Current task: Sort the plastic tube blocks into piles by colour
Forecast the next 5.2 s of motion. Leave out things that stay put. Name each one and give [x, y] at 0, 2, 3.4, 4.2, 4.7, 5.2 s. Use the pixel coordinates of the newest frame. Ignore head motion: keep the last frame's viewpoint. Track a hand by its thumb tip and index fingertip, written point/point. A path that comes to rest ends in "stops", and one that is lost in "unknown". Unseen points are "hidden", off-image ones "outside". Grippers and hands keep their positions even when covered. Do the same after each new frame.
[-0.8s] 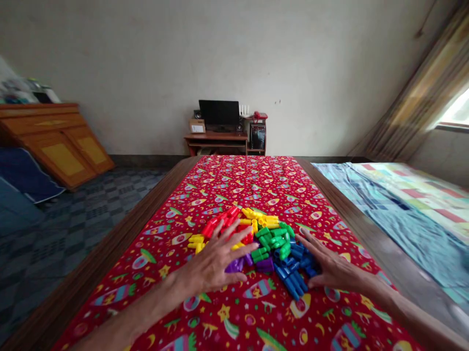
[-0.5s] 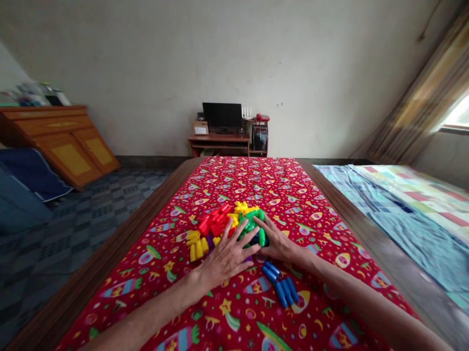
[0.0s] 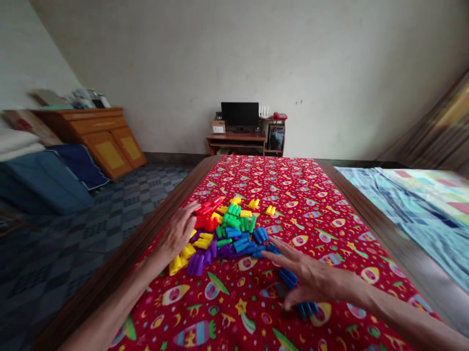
pile of mixed-colour tube blocks: [224, 237] [231, 240] [231, 247] [230, 248] [241, 249] [251, 247]
left hand: [194, 220]/[201, 208] [228, 186]/[231, 189] [221, 212]/[228, 202] [220, 197]/[225, 197] [225, 223]/[228, 203] [232, 294]/[229, 234]
right hand: [287, 309]/[265, 253] [254, 195]/[251, 192] [254, 239]/[243, 230] [275, 214]/[270, 212] [304, 203]/[299, 202] [311, 203]/[304, 202]

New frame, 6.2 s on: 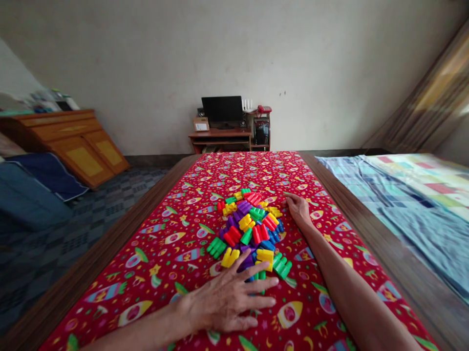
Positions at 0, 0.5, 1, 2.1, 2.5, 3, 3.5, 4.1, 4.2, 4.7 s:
pile of mixed-colour tube blocks: [248, 234] [246, 225] [243, 219] [237, 225] [239, 229] [245, 227] stops
left hand: [255, 322]/[277, 304] [285, 288]/[296, 270] [266, 244]/[271, 240] [208, 197]/[216, 196] [216, 194]/[222, 187] [236, 261]/[246, 239] [227, 234]/[237, 216] [226, 228]/[234, 214] stops
right hand: [287, 199]/[281, 197] [287, 199]/[281, 197] [276, 195]/[268, 197] [268, 200]/[261, 197] [274, 194]/[265, 194] [276, 196]/[271, 201] [276, 195]/[272, 203] [276, 199]/[277, 209] stops

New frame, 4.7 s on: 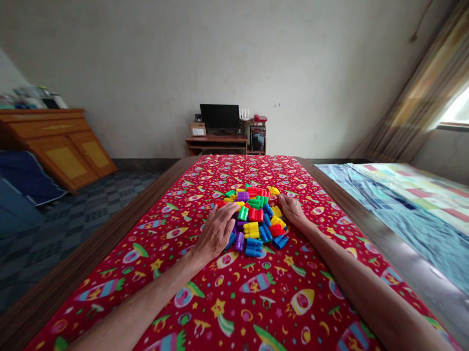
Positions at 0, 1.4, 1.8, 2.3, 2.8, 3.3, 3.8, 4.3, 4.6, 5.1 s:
yellow tube block: [274, 191] [294, 184] [310, 184] [310, 181] hidden hidden hidden hidden hidden hidden
yellow tube block: [276, 211] [276, 211] [276, 211] [275, 209] [309, 184] [310, 184] stops
yellow tube block: [278, 222] [278, 222] [278, 222] [278, 222] [278, 222] [278, 222] [280, 226] [301, 181] stops
right hand: [279, 196]/[281, 207] [300, 186]/[297, 185] [316, 188]/[313, 185] [273, 216]/[267, 212] [311, 185]/[306, 182] [314, 181]/[308, 180] [273, 226]/[269, 222] [304, 183]/[298, 181] [308, 188]/[303, 191] [255, 224]/[248, 220]

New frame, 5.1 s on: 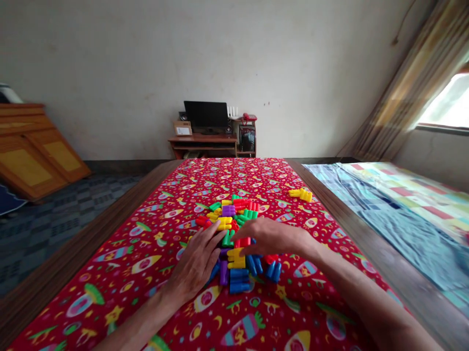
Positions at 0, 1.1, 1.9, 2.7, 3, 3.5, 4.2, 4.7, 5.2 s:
yellow tube block: [236, 258] [300, 199] [304, 199] stops
yellow tube block: [224, 223] [224, 223] [255, 192] [294, 195] stops
red tube block: [252, 206] [252, 206] [252, 206] [252, 206] [256, 206] [269, 196] [268, 197] [267, 197] hidden
red tube block: hidden hidden hidden hidden hidden hidden hidden [210, 233] [242, 199]
left hand: [217, 251]/[227, 233] [217, 250]/[227, 230] [222, 256]/[236, 238] [221, 256]/[235, 238] [221, 256]/[235, 238] [221, 255]/[235, 238] [221, 256]/[236, 241] [209, 238]/[208, 230] [210, 242]/[209, 242]
right hand: [241, 250]/[234, 245] [296, 187]/[295, 189] [264, 195]/[256, 190] [264, 203]/[258, 202] [260, 209]/[254, 199] [271, 197]/[265, 192] [250, 201]/[245, 194] [217, 237]/[207, 229] [243, 205]/[237, 197]

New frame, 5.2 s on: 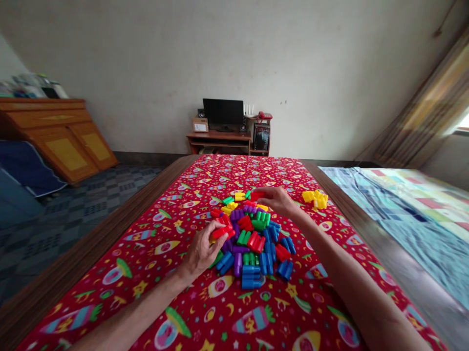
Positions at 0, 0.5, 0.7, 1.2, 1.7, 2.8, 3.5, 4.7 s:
red tube block: [257, 195] [282, 195] [282, 196] [282, 198] hidden hidden hidden hidden
red tube block: [221, 232] [222, 232] [224, 231] [240, 212] [278, 195] stops
yellow tube block: [262, 208] [262, 208] [262, 208] [262, 208] [262, 208] [262, 208] [262, 208] [284, 183]
left hand: [225, 233]/[224, 233] [227, 232]/[227, 231] [228, 233]/[225, 225] [223, 229]/[224, 219] [223, 229]/[227, 222] [222, 230]/[227, 224] [223, 230]/[228, 227] [224, 231]/[230, 228]
right hand: [257, 202]/[252, 194] [280, 197]/[279, 194] [254, 200]/[250, 203] [242, 211]/[240, 211] [282, 194]/[276, 196] [252, 209]/[249, 202] [284, 189]/[285, 192] [287, 188]/[288, 190]

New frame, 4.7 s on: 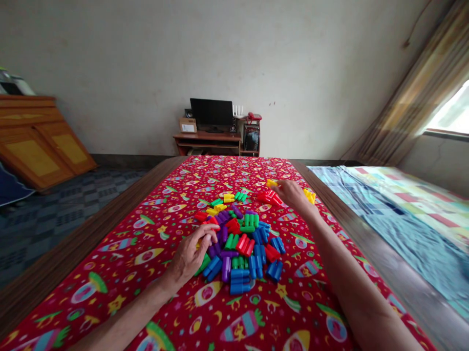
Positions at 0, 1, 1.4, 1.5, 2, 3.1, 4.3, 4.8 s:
yellow tube block: [272, 183] [306, 196] hidden hidden hidden hidden hidden hidden
yellow tube block: [229, 198] [229, 198] [229, 198] [229, 198] [229, 198] [246, 200] [293, 187] [293, 187]
yellow tube block: [220, 208] [220, 208] [220, 208] [220, 208] [220, 208] [222, 206] [222, 206] [256, 198]
left hand: [210, 235]/[217, 231] [211, 236]/[217, 231] [209, 235]/[216, 231] [206, 235]/[214, 230] [218, 198]/[221, 189] [233, 207]/[233, 197] [225, 208]/[222, 204] [224, 203]/[222, 204]
right hand: [276, 188]/[277, 190] [244, 210]/[239, 206] [232, 232]/[223, 216] [232, 229]/[223, 220] [236, 219]/[238, 226] [251, 201]/[247, 198] [269, 190]/[266, 196] [260, 203]/[261, 203]

